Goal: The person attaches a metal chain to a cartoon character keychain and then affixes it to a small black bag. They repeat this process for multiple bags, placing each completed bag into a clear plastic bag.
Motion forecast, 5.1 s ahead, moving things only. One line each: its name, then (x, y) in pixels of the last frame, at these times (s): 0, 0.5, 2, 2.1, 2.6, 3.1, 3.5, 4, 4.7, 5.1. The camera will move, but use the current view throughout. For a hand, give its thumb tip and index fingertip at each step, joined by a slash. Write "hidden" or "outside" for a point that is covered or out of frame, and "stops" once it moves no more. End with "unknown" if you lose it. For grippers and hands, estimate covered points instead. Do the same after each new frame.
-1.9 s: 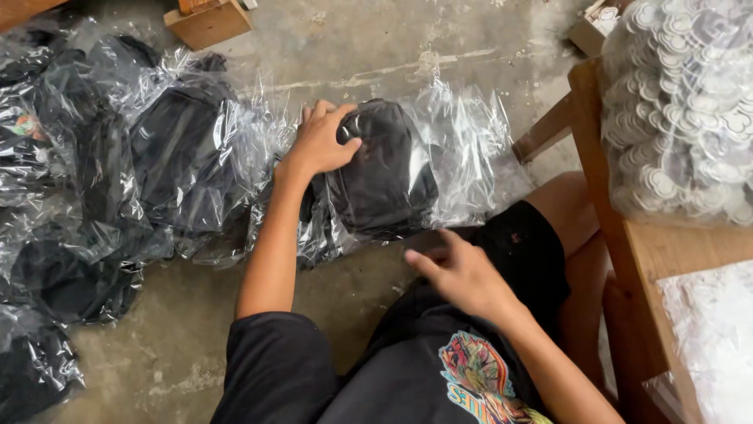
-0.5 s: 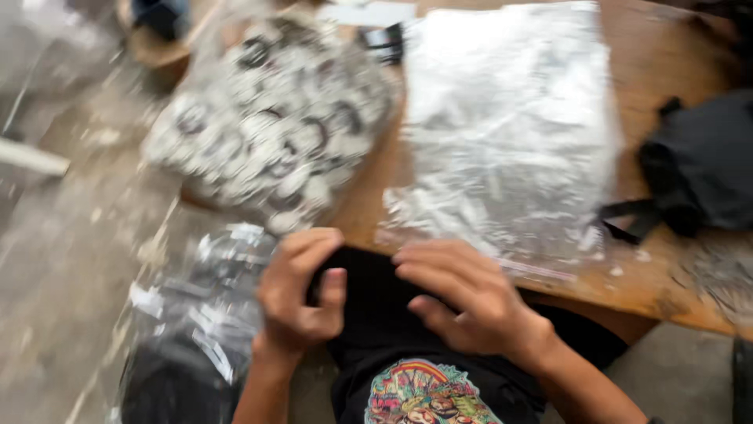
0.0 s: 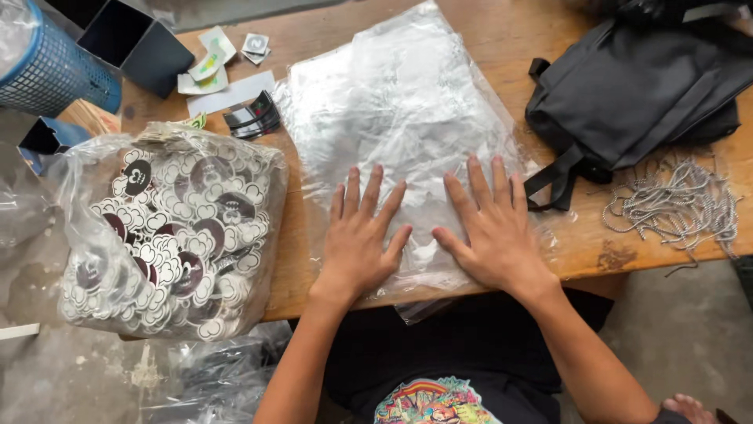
small black bag with white cartoon patch: hidden hidden (611, 7) (557, 36) (397, 186) (401, 176) stops
metal ball chain: hidden hidden hidden hidden hidden hidden (637, 213) (639, 190) (336, 183) (110, 210)
left hand: (410, 227)/(404, 183) (431, 229)/(423, 181) (558, 76)/outside (507, 75)/(476, 44) (388, 121)/(374, 111) (440, 143)/(436, 104) (592, 215)/(600, 203) (614, 198)/(622, 190) (283, 251)/(278, 240) (99, 296)/(88, 281)
right hand: (432, 230)/(447, 177) (437, 235)/(450, 178) outside outside (484, 222)/(481, 216) (452, 239)/(459, 216) (635, 209)/(641, 202) (640, 195)/(640, 195) (312, 198)/(336, 204) (110, 230)/(126, 228)

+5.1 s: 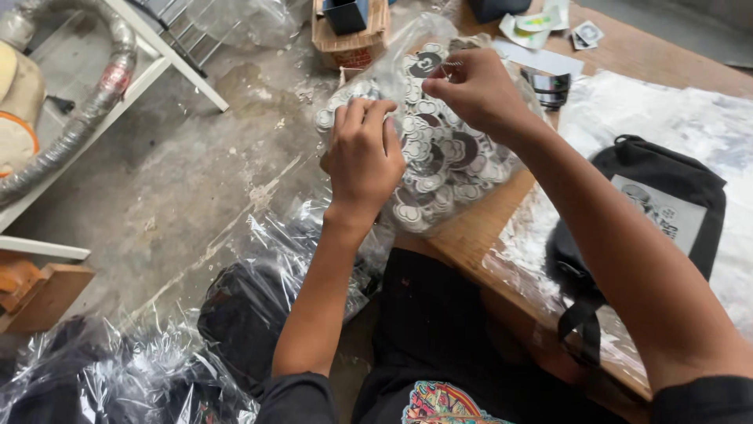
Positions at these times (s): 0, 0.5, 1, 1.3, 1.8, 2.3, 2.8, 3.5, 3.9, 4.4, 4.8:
metal ball chain: (440, 71) (563, 109) (720, 159) outside outside outside outside outside outside outside outside
cartoon skull and crossbones tag: (426, 65) (420, 67) (557, 74) outside outside outside outside outside outside outside outside
left hand: (389, 123)/(394, 106) (383, 105)/(395, 97) (547, 108)/(487, 67) outside/(752, 165) outside outside outside outside outside outside outside
right hand: (426, 84)/(431, 91) (412, 82)/(418, 86) (601, 56)/(613, 90) outside outside outside outside outside outside outside outside

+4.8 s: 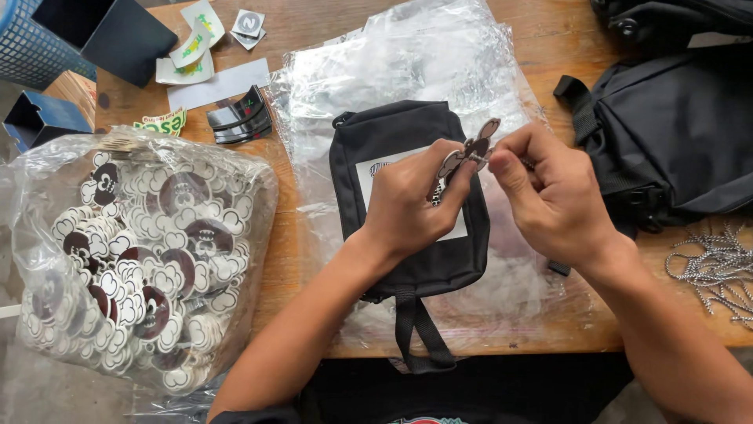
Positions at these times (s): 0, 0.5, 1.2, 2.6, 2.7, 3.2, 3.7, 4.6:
small black bag with white cartoon patch: (408, 198) (408, 198) (408, 198) (408, 198) (408, 198) (408, 198) (408, 197) (402, 103)
metal ball chain: (518, 160) (519, 154) (483, 165) (492, 154) (493, 156) (520, 193) (510, 209) (471, 213)
cartoon skull and crossbones tag: (469, 155) (475, 162) (461, 169) (450, 174) (446, 169) (469, 222) (530, 248) hidden
left hand: (470, 161)/(466, 162) (477, 168)/(474, 167) (436, 165)/(451, 172) (479, 196)/(488, 213) (483, 202)/(483, 212) (503, 219)/(502, 223) (361, 207)/(332, 208) (416, 249)/(396, 249)
right hand: (494, 157)/(492, 172) (498, 146)/(500, 159) (496, 153)/(499, 152) (529, 142)/(517, 150) (527, 142)/(518, 149) (530, 195)/(541, 182) (558, 161)/(574, 159) (487, 186)/(495, 185)

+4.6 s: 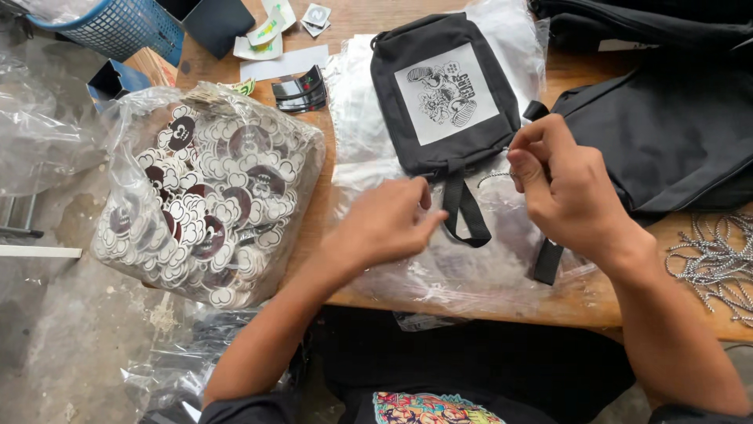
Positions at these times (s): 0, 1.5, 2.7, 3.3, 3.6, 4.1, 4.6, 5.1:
metal ball chain: (498, 177) (478, 152) (479, 146) (471, 149) (474, 147) (473, 150) (476, 147) (473, 152)
cartoon skull and crossbones tag: hidden (494, 213) (487, 185) (483, 187) stops
left hand: (445, 207)/(426, 209) (469, 125)/(473, 123) (471, 146)/(470, 143) (470, 146)/(468, 145) (473, 148)/(469, 146) (469, 145)/(473, 139) (470, 153)/(480, 134) (468, 148)/(470, 147)
right hand: (514, 153)/(521, 153) (481, 155)/(481, 159) (483, 142)/(480, 133) (475, 146)/(472, 138) (477, 144)/(474, 139) (487, 143)/(477, 141) stops

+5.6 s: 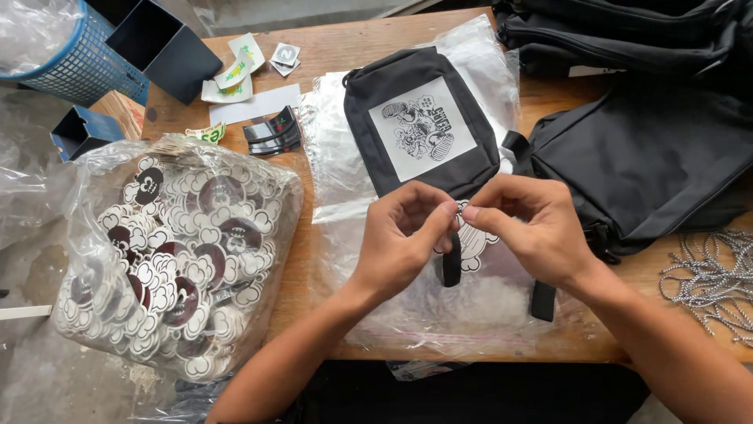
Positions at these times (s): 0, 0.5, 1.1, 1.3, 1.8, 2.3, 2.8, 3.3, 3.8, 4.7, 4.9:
metal ball chain: (461, 207) (462, 203) (461, 198) (460, 197) (454, 204) (456, 212) (455, 208) (454, 209) (456, 197) (452, 188) (447, 193)
left hand: (451, 205)/(457, 207) (449, 202)/(455, 200) (458, 206)/(460, 205) (458, 204)/(460, 205) (446, 202)/(450, 205) (451, 208)/(452, 212) (445, 208)/(451, 213) (450, 205)/(451, 209) (444, 196)/(446, 196) (423, 185)/(429, 184) (425, 185)/(425, 189)
right hand: (467, 209)/(465, 217) (473, 192)/(468, 196) (471, 200)/(464, 204) (470, 203)/(463, 208) (463, 202)/(456, 198) (464, 202)/(464, 221) (464, 198)/(460, 202) (461, 201)/(460, 206) (472, 189)/(467, 188) (473, 190)/(465, 167) (450, 252)/(464, 188)

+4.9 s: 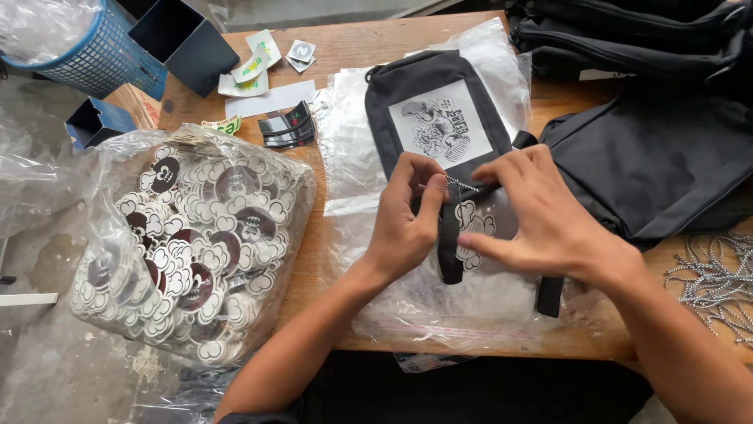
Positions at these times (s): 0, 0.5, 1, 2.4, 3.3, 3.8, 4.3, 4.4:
small black bag with white cartoon patch: (438, 126) (439, 138) (436, 145) (467, 128) (680, 281) (574, 348) (579, 354) (582, 356)
metal ball chain: (462, 185) (457, 193) (450, 206) (481, 225) (685, 388) outside outside outside
cartoon skull and crossbones tag: (474, 232) (467, 240) (500, 189) (457, 148) (668, 308) (575, 356) (585, 361) (586, 365)
clear plastic bag: (435, 188) (435, 188) (435, 188) (435, 188) (425, 166) (423, 164) (425, 158) (425, 155)
left hand: (441, 177)/(441, 181) (438, 182)/(437, 183) (467, 260)/(436, 222) (434, 154)/(429, 135) (473, 237)/(464, 181) (424, 282)/(411, 252) (412, 237)/(404, 239) (411, 231)/(403, 234)
right hand: (462, 244)/(477, 183) (463, 267)/(475, 216) (488, 194)/(489, 168) (598, 200)/(559, 144) (699, 332)/(732, 281) (611, 369)/(625, 329) (620, 376)/(629, 332) (623, 380)/(631, 333)

